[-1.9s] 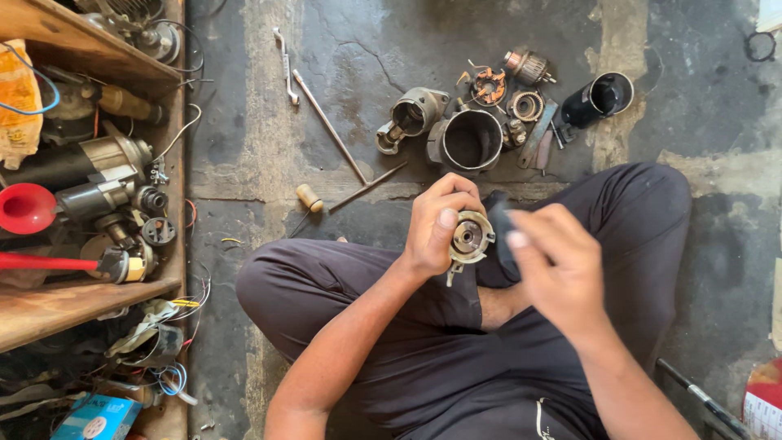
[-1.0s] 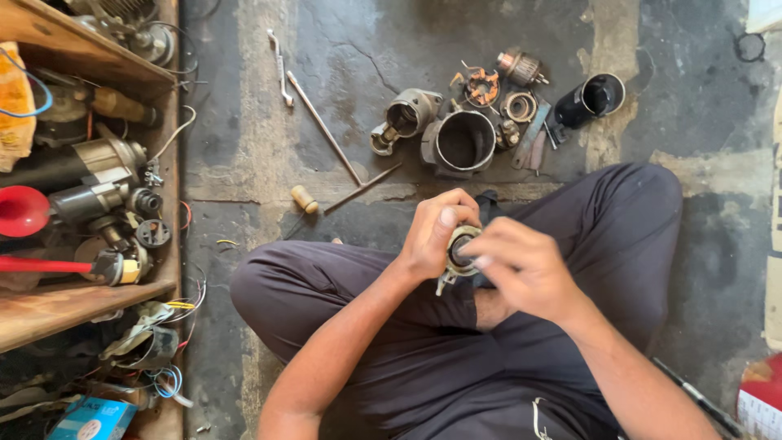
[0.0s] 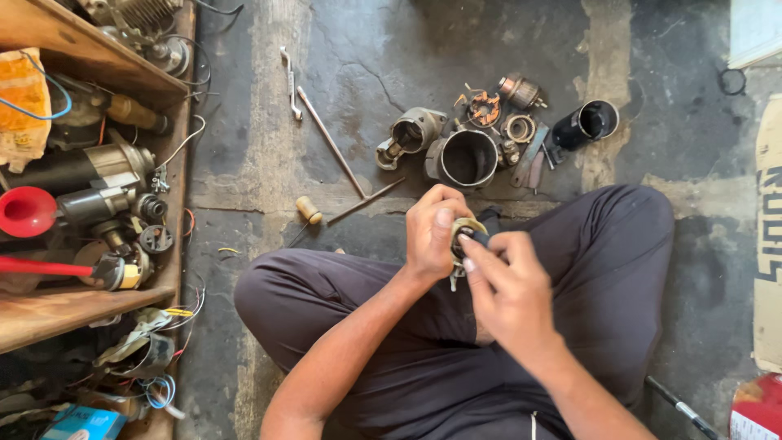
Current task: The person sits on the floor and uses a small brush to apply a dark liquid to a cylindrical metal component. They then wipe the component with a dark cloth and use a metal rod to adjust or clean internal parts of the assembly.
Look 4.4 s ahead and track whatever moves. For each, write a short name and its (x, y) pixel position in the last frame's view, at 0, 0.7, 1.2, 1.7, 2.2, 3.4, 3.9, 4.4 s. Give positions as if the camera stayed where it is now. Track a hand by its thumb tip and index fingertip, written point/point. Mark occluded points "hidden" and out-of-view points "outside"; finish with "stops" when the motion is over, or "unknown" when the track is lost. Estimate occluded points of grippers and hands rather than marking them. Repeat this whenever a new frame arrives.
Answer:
metal starter drive gear assembly: (466, 241) (432, 208) (445, 182) (436, 189) (442, 194) (501, 230) (504, 215) (498, 215)
dark cloth: (487, 229) (504, 250) (552, 203) (509, 213) (503, 204) (541, 191) (566, 190) (554, 198)
left hand: (444, 210)/(468, 220) (384, 169)/(427, 178) (386, 136)/(446, 141) (390, 167)/(428, 165) (403, 170)/(431, 173) (515, 235)/(506, 200) (504, 222)/(512, 184) (503, 224)/(501, 187)
right hand: (476, 261)/(473, 240) (547, 224)/(534, 214) (616, 199)/(577, 184) (485, 231)/(490, 213) (484, 219)/(484, 203) (536, 189)/(523, 192) (583, 187)/(575, 165) (548, 193)/(545, 184)

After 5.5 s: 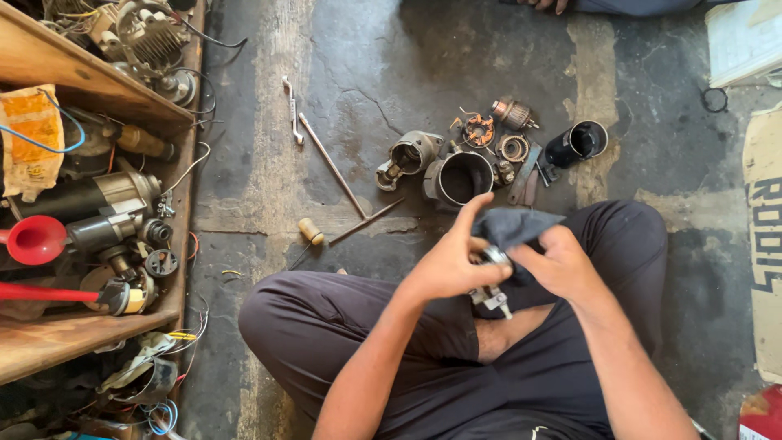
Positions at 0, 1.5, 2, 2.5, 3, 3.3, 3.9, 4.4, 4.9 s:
metal starter drive gear assembly: (491, 274) (495, 259) (490, 250) (453, 220) (443, 227) (485, 253) (483, 239) (482, 235) (477, 237)
dark cloth: (513, 229) (541, 240) (518, 246) (560, 221) (521, 202) stops
left hand: (503, 274)/(488, 197) (511, 273)/(506, 238) (507, 250)/(498, 229) (470, 226)/(467, 199) (468, 224)/(466, 201) (513, 254)/(510, 217) (492, 227)/(505, 210) (475, 217)/(497, 204) (467, 218)/(491, 206)
right hand: (508, 247)/(502, 229) (547, 247)/(539, 234) (510, 261)/(517, 247) (631, 203)/(628, 185) (509, 238)/(517, 198) (483, 268)/(482, 222) (483, 275)/(506, 230) (489, 267)/(505, 237) (495, 269)/(497, 242)

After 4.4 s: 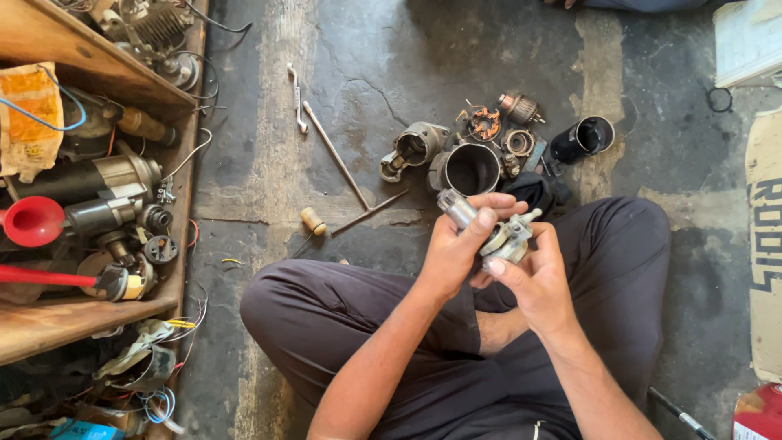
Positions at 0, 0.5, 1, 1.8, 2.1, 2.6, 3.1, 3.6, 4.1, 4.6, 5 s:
metal starter drive gear assembly: (489, 229) (484, 230) (483, 228) (486, 223) (508, 256) (506, 260) (519, 250) (511, 255) (505, 250) (505, 251) (505, 244)
left hand: (484, 210)/(505, 197) (475, 210)/(499, 199) (482, 208)/(498, 199) (510, 216)/(509, 205) (533, 261)/(532, 229) (532, 260)/(534, 233) (542, 254)/(534, 225) (550, 267)/(534, 229) (543, 261)/(531, 226) (545, 263)/(532, 229) (536, 253)/(522, 226)
right hand: (495, 262)/(512, 232) (501, 263)/(503, 236) (505, 255)/(500, 238) (507, 248)/(501, 225) (551, 239)/(512, 230) (550, 239)/(512, 229) (562, 229)/(517, 221) (563, 228)/(509, 220) (551, 227)/(508, 223) (546, 228)/(503, 227) (533, 236)/(495, 233)

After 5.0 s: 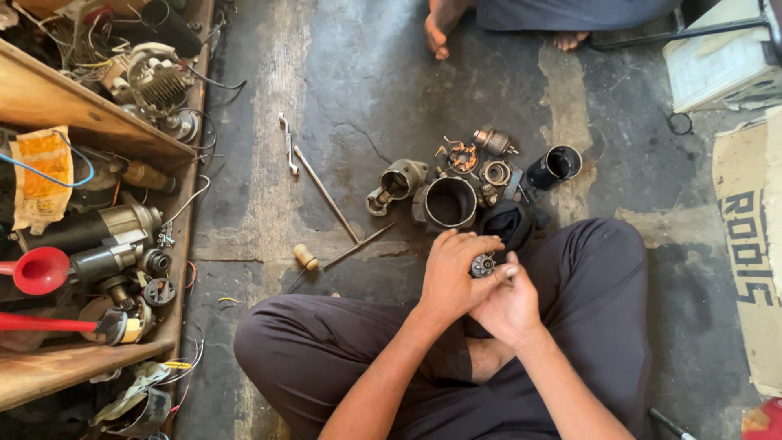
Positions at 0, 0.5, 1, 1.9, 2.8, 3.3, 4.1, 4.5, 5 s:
metal starter drive gear assembly: (485, 265) (476, 236) (516, 242) (686, 265) (567, 228) (556, 223) (545, 215) (539, 217) (538, 217)
dark cloth: (508, 222) (523, 234) (527, 252) (633, 207) (644, 217) stops
left hand: (511, 272)/(496, 247) (504, 219)/(497, 212) (555, 226)/(546, 230) outside/(724, 269) (596, 239)/(590, 203) (560, 226)/(571, 207) (555, 226)/(547, 198) (548, 233)/(539, 201) (549, 231)/(532, 206)
right hand: (513, 257)/(478, 257) (490, 264)/(510, 222) (527, 246)/(517, 235) (660, 212)/(646, 191) (583, 205)/(578, 210) (570, 213)/(563, 212) (559, 221)/(558, 208) (558, 221)/(560, 206) (551, 219)/(554, 207)

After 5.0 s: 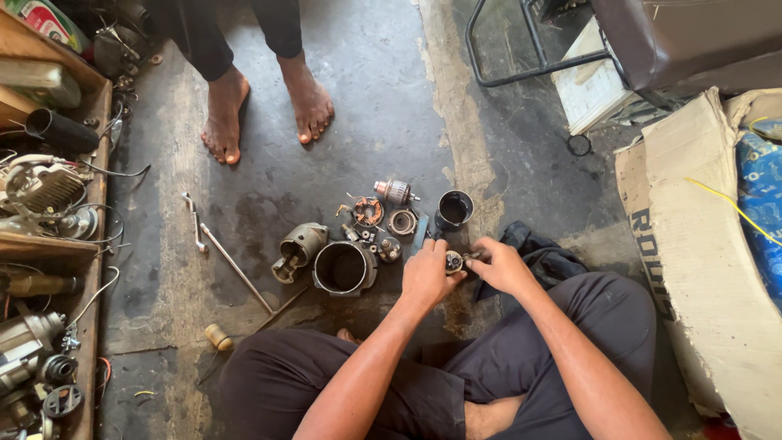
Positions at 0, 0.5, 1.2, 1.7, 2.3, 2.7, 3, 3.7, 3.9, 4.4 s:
left hand: (463, 276)/(443, 252) (464, 278)/(446, 252) (464, 279)/(448, 251) (459, 279)/(452, 250) (436, 283)/(429, 275) (321, 206)/(336, 225) (246, 332)/(225, 324) (280, 384)/(217, 386) (268, 367)/(222, 360) (289, 311)/(262, 306)
right hand: (468, 261)/(471, 247) (469, 261)/(467, 251) (473, 259)/(475, 246) (468, 266)/(465, 248) (450, 271)/(462, 253) (458, 276)/(458, 250) (454, 278)/(456, 256) (472, 275)/(470, 254) (495, 255)/(494, 241) (437, 305)/(435, 293)

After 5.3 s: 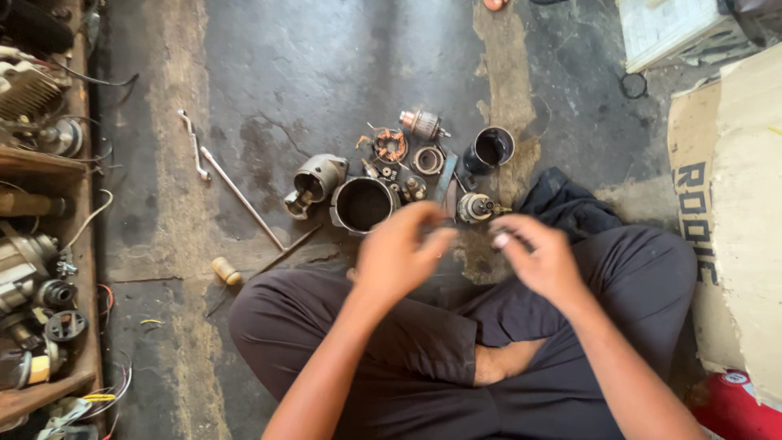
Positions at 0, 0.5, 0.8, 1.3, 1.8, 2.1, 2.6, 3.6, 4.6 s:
dark cloth: (568, 205) (568, 205) (568, 205) (568, 205) (568, 205) (568, 205) (568, 205) (540, 200) (536, 202)
left hand: (445, 235)/(434, 216) (493, 218)/(489, 195) (487, 218)/(486, 196) (486, 213)/(485, 192) (486, 212)/(485, 192) (490, 213)/(487, 194) (487, 215)/(492, 191) (496, 218)/(484, 196) (488, 210)/(487, 193)
right hand: (499, 237)/(495, 221) (505, 209)/(510, 195) (494, 211)/(494, 201) (492, 209)/(493, 201) (491, 209)/(494, 201) (493, 209)/(499, 201) (458, 249)/(459, 236) (549, 199)/(552, 190) (494, 213)/(498, 203)

